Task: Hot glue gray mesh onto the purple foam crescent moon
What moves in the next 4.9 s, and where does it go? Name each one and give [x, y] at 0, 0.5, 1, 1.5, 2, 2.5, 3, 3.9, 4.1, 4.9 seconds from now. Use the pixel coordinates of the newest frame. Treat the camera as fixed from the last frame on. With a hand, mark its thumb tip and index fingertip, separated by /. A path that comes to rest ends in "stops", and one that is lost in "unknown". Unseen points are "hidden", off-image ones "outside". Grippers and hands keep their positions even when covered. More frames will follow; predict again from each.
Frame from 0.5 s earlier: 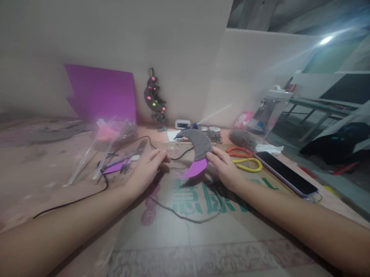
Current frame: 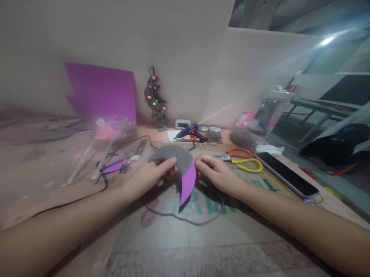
yarn-wrapped purple foam crescent moon: [183, 161] [176, 156] stops
blue hot glue gun: [191, 132] [191, 132] [189, 132] [208, 129] [209, 168] [206, 174] [205, 174] [205, 176] [206, 176] [208, 172]
left hand: [175, 160]/[172, 172] [170, 153]/[170, 166] [172, 153]/[169, 167] [173, 154]/[170, 165] [171, 154]/[169, 163] [172, 154]/[170, 167] [172, 154]/[170, 169] stops
right hand: [196, 163]/[199, 173] [206, 144]/[204, 135] [191, 139]/[192, 137] [203, 138]/[201, 139] [202, 175]/[206, 175] [199, 182]/[204, 179] [198, 184]/[202, 176] [198, 183]/[202, 176] [199, 183]/[203, 176] [202, 178]/[206, 173]

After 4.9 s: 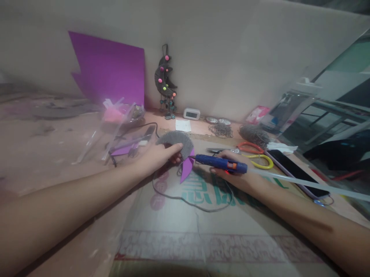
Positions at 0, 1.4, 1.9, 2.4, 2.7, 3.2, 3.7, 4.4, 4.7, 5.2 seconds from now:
yarn-wrapped purple foam crescent moon: [187, 146] [187, 147] [187, 147] [187, 147] [187, 147] [188, 148] [189, 148] [184, 141] stops
blue hot glue gun: [221, 163] [223, 156] [226, 157] [224, 157] [225, 157] [230, 144] [216, 121] [200, 120] stops
gray yarn strand: [189, 204] [189, 204] [189, 204] [189, 204] [189, 204] [189, 204] [189, 204] [189, 204] [184, 200] [191, 192]
left hand: [183, 144]/[180, 160] [183, 146]/[180, 159] [182, 146]/[179, 159] [183, 146]/[180, 158] [183, 146]/[179, 159] [184, 145]/[179, 162] [186, 146]/[182, 159] [180, 138]/[179, 151] stops
right hand: [212, 169]/[216, 165] [214, 161]/[217, 158] [215, 161]/[219, 158] [215, 162]/[218, 159] [215, 161]/[217, 159] [223, 149]/[223, 152] [211, 128]/[211, 126] [210, 125]/[211, 117] [186, 198]/[188, 176] [207, 187]/[209, 198]

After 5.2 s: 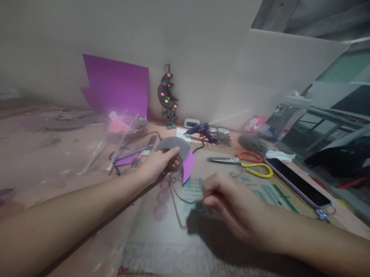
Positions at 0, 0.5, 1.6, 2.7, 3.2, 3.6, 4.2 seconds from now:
yarn-wrapped purple foam crescent moon: [184, 150] [185, 151] [189, 156] [194, 166] [189, 166] stops
gray yarn strand: [194, 202] [230, 142] [203, 167] [204, 162] [199, 172] [197, 177] [198, 174]
left hand: [181, 147]/[179, 160] [182, 149]/[179, 160] [184, 154]/[181, 164] [190, 165]/[184, 172] [189, 157]/[180, 167] stops
right hand: [208, 197]/[211, 207] [281, 106]/[279, 104] [208, 163]/[208, 165] [208, 158]/[207, 156] [200, 163]/[197, 167] [196, 174]/[198, 178] [200, 169]/[202, 174]

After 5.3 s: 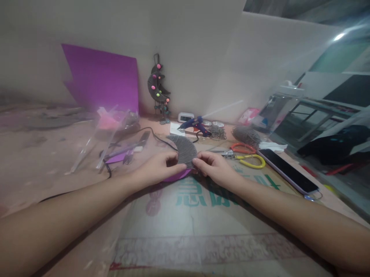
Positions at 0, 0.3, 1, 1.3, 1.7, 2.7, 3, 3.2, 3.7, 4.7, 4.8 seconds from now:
yarn-wrapped purple foam crescent moon: [186, 156] [186, 154] [187, 156] [186, 155] [184, 152] [184, 150] stops
gray yarn strand: [194, 165] [192, 167] [193, 166] [193, 165] [196, 154] [196, 151] [199, 154] [199, 153] [197, 155] [193, 165] [193, 165]
left hand: [187, 166]/[185, 168] [186, 162]/[183, 167] [185, 161]/[180, 170] [186, 162]/[178, 171] [184, 155]/[172, 165] [185, 156]/[173, 164] [184, 155]/[172, 164] [184, 154]/[173, 163] [183, 152]/[173, 162] [192, 164]/[190, 161] [193, 165]/[191, 161]
right hand: [192, 160]/[196, 169] [190, 165]/[188, 163] [191, 165]/[197, 171] [192, 162]/[197, 170] [201, 147]/[196, 153] [205, 146]/[201, 146] [204, 147]/[206, 151] [204, 146]/[206, 155] [203, 147]/[199, 150] [189, 168]/[191, 176] [189, 169]/[191, 176]

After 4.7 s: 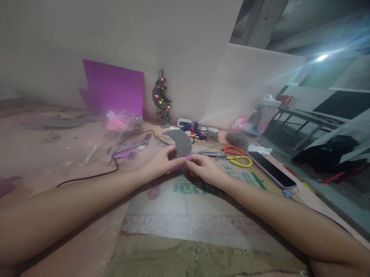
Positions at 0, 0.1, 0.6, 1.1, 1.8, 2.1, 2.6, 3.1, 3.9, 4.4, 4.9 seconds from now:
left hand: [188, 158]/[186, 157] [188, 159]/[187, 157] [184, 153]/[175, 161] [184, 153]/[175, 162] [185, 158]/[177, 163] [184, 155]/[176, 163] [181, 149]/[178, 159] [183, 154]/[177, 161] [183, 155]/[180, 162] [184, 154]/[179, 162] [181, 151]/[175, 158]
right hand: [185, 162]/[186, 169] [185, 163]/[187, 170] [184, 164]/[188, 173] [187, 162]/[189, 170] [186, 163]/[188, 171] [185, 164]/[188, 172] [190, 158]/[194, 166] [189, 160]/[192, 167] [190, 159]/[192, 166] [189, 159]/[192, 167] [189, 160]/[186, 165]

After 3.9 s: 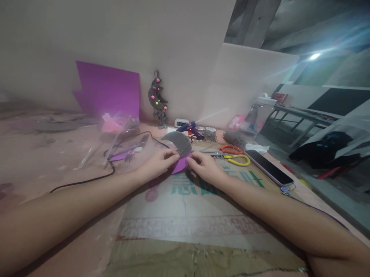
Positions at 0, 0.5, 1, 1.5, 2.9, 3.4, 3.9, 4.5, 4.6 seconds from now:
yarn-wrapped purple foam crescent moon: [183, 146] [183, 146] [179, 146] [179, 146] [181, 151] stops
left hand: [181, 156]/[178, 163] [182, 155]/[177, 163] [179, 151]/[173, 159] [179, 151]/[172, 157] [181, 158]/[172, 166] [182, 157]/[174, 165] [182, 159]/[175, 168] stops
right hand: [188, 159]/[190, 167] [187, 160]/[190, 167] [186, 160]/[184, 166] [191, 161]/[185, 160] [188, 157]/[192, 166] stops

